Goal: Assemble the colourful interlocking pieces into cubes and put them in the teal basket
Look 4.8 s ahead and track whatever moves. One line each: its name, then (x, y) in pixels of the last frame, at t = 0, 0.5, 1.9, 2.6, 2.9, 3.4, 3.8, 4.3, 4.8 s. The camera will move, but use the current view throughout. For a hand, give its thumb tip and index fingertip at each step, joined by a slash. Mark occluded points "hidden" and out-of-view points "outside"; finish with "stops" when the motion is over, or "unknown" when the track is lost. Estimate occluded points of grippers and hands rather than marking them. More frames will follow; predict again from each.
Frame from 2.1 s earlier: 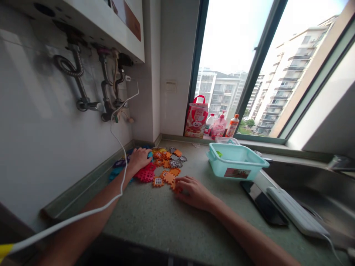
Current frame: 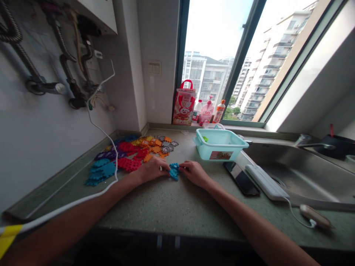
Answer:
stack of blue interlocking pieces: (97, 177) (97, 177) (97, 177) (97, 177) (98, 175) (98, 175) (98, 177) (98, 200) (160, 198)
blue interlocking piece: (105, 168) (105, 168) (173, 194) (172, 191) (175, 184) (176, 180) stops
red interlocking piece: hidden hidden (122, 189) (122, 189) (122, 189) (122, 189) (122, 189) (120, 184) (117, 179)
left hand: (171, 174)/(170, 173) (155, 172)/(156, 160) (167, 201)/(169, 197) (164, 202)/(165, 189) (108, 177)/(110, 164) (105, 178)/(105, 164) (105, 180)/(106, 170) (101, 202)/(105, 192) (158, 202)/(166, 195)
right hand: (180, 169)/(177, 170) (181, 167)/(179, 163) (175, 185)/(173, 186) (177, 183)/(175, 184) (180, 176)/(178, 178) (181, 168)/(180, 168) (177, 185)/(172, 177) (124, 206)/(127, 197) (174, 186)/(169, 176)

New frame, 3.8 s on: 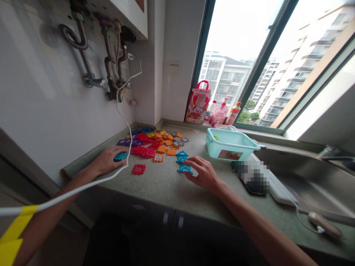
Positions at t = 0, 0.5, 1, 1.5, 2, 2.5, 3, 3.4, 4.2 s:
stack of blue interlocking pieces: (120, 157) (121, 174) (170, 180) (178, 170) (178, 167) (176, 166) (180, 164) (180, 164) (182, 160)
blue interlocking piece: (185, 169) (185, 169) (185, 170) (194, 160) (192, 153) stops
red interlocking piece: (139, 169) (138, 165) (136, 160) stops
left hand: (126, 160)/(127, 153) (123, 175)/(126, 169) (168, 183)/(176, 179) (176, 177)/(188, 166) (178, 176)/(187, 160) (170, 177)/(176, 163) (178, 174)/(181, 157) (176, 175)/(183, 159) (181, 168)/(176, 164)
right hand: (186, 172)/(182, 165) (141, 181)/(143, 175) (183, 173)/(179, 164) (191, 164)/(188, 159) (182, 175)/(178, 165) (186, 172)/(180, 166) (186, 169)/(181, 165) (185, 166)/(182, 162) (186, 165)/(181, 155)

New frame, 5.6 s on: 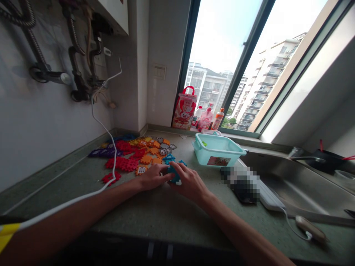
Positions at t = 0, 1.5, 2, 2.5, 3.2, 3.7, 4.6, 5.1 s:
stack of blue interlocking pieces: (174, 174) (173, 182) (174, 185) (171, 180) stops
left hand: (175, 175)/(169, 178) (173, 177)/(178, 178) (176, 186)/(180, 179) (173, 193)/(175, 183) (172, 199)/(170, 185) (174, 197)/(170, 181) (172, 193)/(170, 182) (173, 194)/(170, 183)
right hand: (172, 181)/(169, 163) (166, 188)/(169, 159) (168, 188)/(165, 163) (169, 197)/(164, 168) (171, 191)/(169, 177) stops

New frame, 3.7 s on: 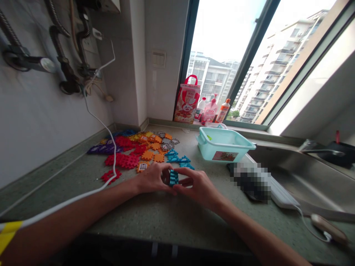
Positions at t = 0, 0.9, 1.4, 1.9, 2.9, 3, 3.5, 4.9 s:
stack of blue interlocking pieces: (174, 177) (173, 178) (173, 177) (174, 177) (173, 176) (174, 175) (186, 167) (192, 171)
blue interlocking piece: (185, 163) (185, 163) (185, 163) (185, 163) (185, 163) (185, 163) hidden (189, 174)
left hand: (177, 196)/(173, 178) (175, 192)/(173, 180) (176, 193)/(173, 181) (177, 193)/(175, 181) (178, 194)/(177, 180) (178, 193)/(177, 179) (175, 181)/(181, 158) (190, 187)/(187, 171)
right hand: (175, 189)/(172, 173) (172, 189)/(173, 174) (173, 188)/(172, 174) (172, 187)/(174, 175) (170, 186)/(170, 172) (169, 185)/(170, 172) (180, 173)/(183, 161) (189, 173)/(188, 162)

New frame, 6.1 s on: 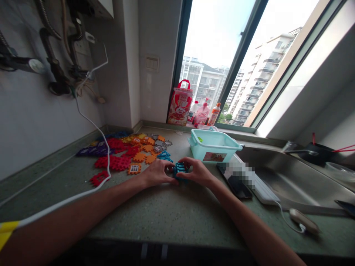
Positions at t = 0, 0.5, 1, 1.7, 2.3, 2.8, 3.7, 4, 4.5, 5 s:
left hand: (179, 185)/(177, 171) (180, 183)/(178, 170) (180, 181)/(175, 174) (172, 180)/(177, 164) (175, 183)/(178, 158) (173, 184)/(177, 168) (172, 184)/(168, 176) (173, 184)/(168, 176) (168, 183)/(175, 160) (168, 183)/(175, 162)
right hand: (177, 176)/(178, 165) (177, 178)/(176, 165) (178, 181)/(178, 171) (187, 177)/(180, 163) (188, 176)/(179, 164) (180, 186)/(178, 172) (179, 185)/(184, 179) (180, 185)/(181, 176) stops

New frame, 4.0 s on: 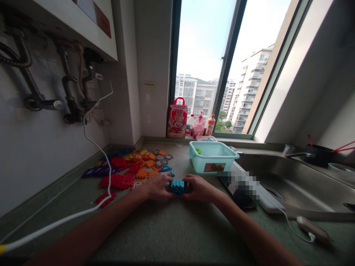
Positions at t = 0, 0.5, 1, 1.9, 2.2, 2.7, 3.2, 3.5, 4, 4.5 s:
stack of blue interlocking pieces: (177, 187) (177, 188) (179, 188) (178, 186) (178, 187) (178, 187) (182, 181) (192, 168) (209, 147) (207, 153)
left hand: (176, 198)/(171, 191) (171, 198)/(177, 174) (171, 198)/(176, 176) (170, 195)/(176, 175) (170, 199)/(177, 179) (170, 199)/(177, 172) (170, 183)/(171, 160) (170, 180)/(171, 161) (172, 183)/(175, 167) (162, 175)/(163, 176)
right hand: (183, 199)/(184, 190) (185, 200)/(183, 188) (186, 200)/(183, 189) (184, 199)/(179, 181) (185, 198)/(177, 185) (178, 197)/(174, 175) (183, 188)/(180, 167) (190, 174)/(190, 154) (209, 151)/(211, 146) (205, 152)/(209, 153)

